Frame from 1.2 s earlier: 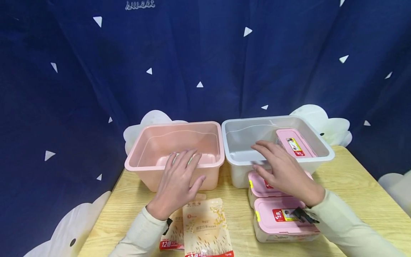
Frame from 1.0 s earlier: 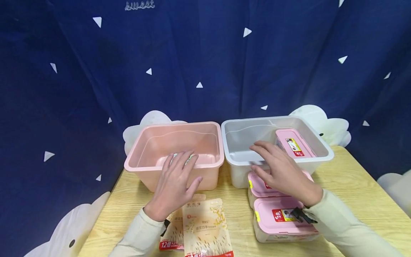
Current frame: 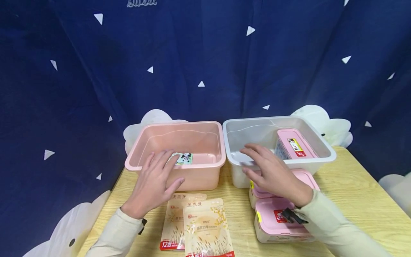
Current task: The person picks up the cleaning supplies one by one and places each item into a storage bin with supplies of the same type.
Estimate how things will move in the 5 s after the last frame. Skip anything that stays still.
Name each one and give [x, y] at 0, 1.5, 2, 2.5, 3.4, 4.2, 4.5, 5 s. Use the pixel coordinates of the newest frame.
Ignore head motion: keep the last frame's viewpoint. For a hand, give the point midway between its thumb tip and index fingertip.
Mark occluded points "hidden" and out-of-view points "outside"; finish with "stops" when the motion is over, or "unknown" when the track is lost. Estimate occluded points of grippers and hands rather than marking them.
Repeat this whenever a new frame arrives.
left hand: [182, 166] [149, 157] [141, 156] [138, 156] [140, 154] stops
right hand: [243, 159] [217, 166] [211, 167] [208, 167] [193, 176] [193, 194] [199, 197] [208, 204]

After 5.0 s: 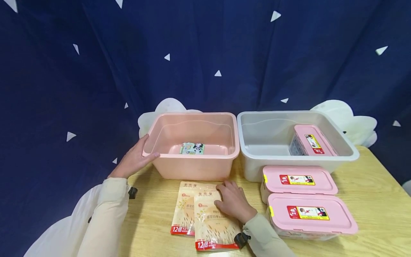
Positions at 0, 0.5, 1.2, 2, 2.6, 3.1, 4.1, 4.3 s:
cream pouch with wheat print and red stripe: [215, 221] [215, 220] [211, 224] [204, 215] [203, 217] [210, 202] [210, 189] [210, 189]
right hand: [219, 195] [217, 195] [215, 197] [212, 193] [211, 198] [215, 188] [216, 174] [215, 174]

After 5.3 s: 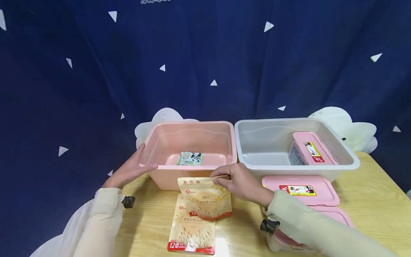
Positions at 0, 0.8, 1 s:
cream pouch with wheat print and red stripe: [206, 198] [216, 158] [217, 147]
right hand: [213, 180] [226, 139] [228, 122]

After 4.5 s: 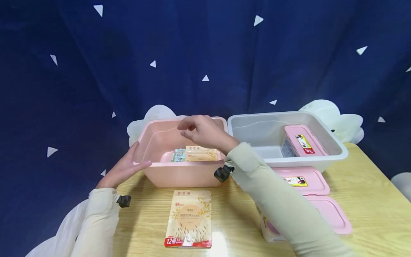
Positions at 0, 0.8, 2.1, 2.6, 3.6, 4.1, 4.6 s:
right hand: [181, 132] [176, 167] [188, 195] [202, 196] [201, 194] [199, 193] [193, 191]

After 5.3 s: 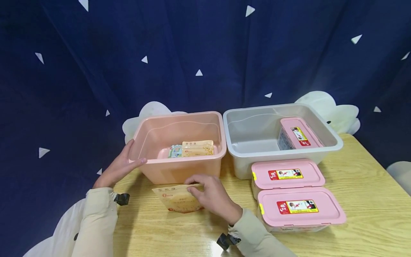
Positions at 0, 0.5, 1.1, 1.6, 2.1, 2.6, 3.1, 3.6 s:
cream pouch with wheat print and red stripe: [180, 198] [179, 198] [179, 197] [182, 199] [183, 199] [196, 199] [207, 182] [206, 146]
right hand: [187, 187] [185, 186] [186, 184] [187, 183] [187, 183] [195, 183] [204, 165] [207, 125]

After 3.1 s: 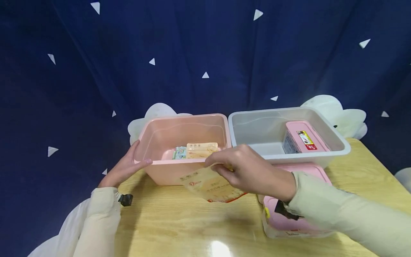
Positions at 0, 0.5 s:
cream pouch with wheat print and red stripe: [214, 184] [214, 148]
right hand: [211, 167] [215, 127]

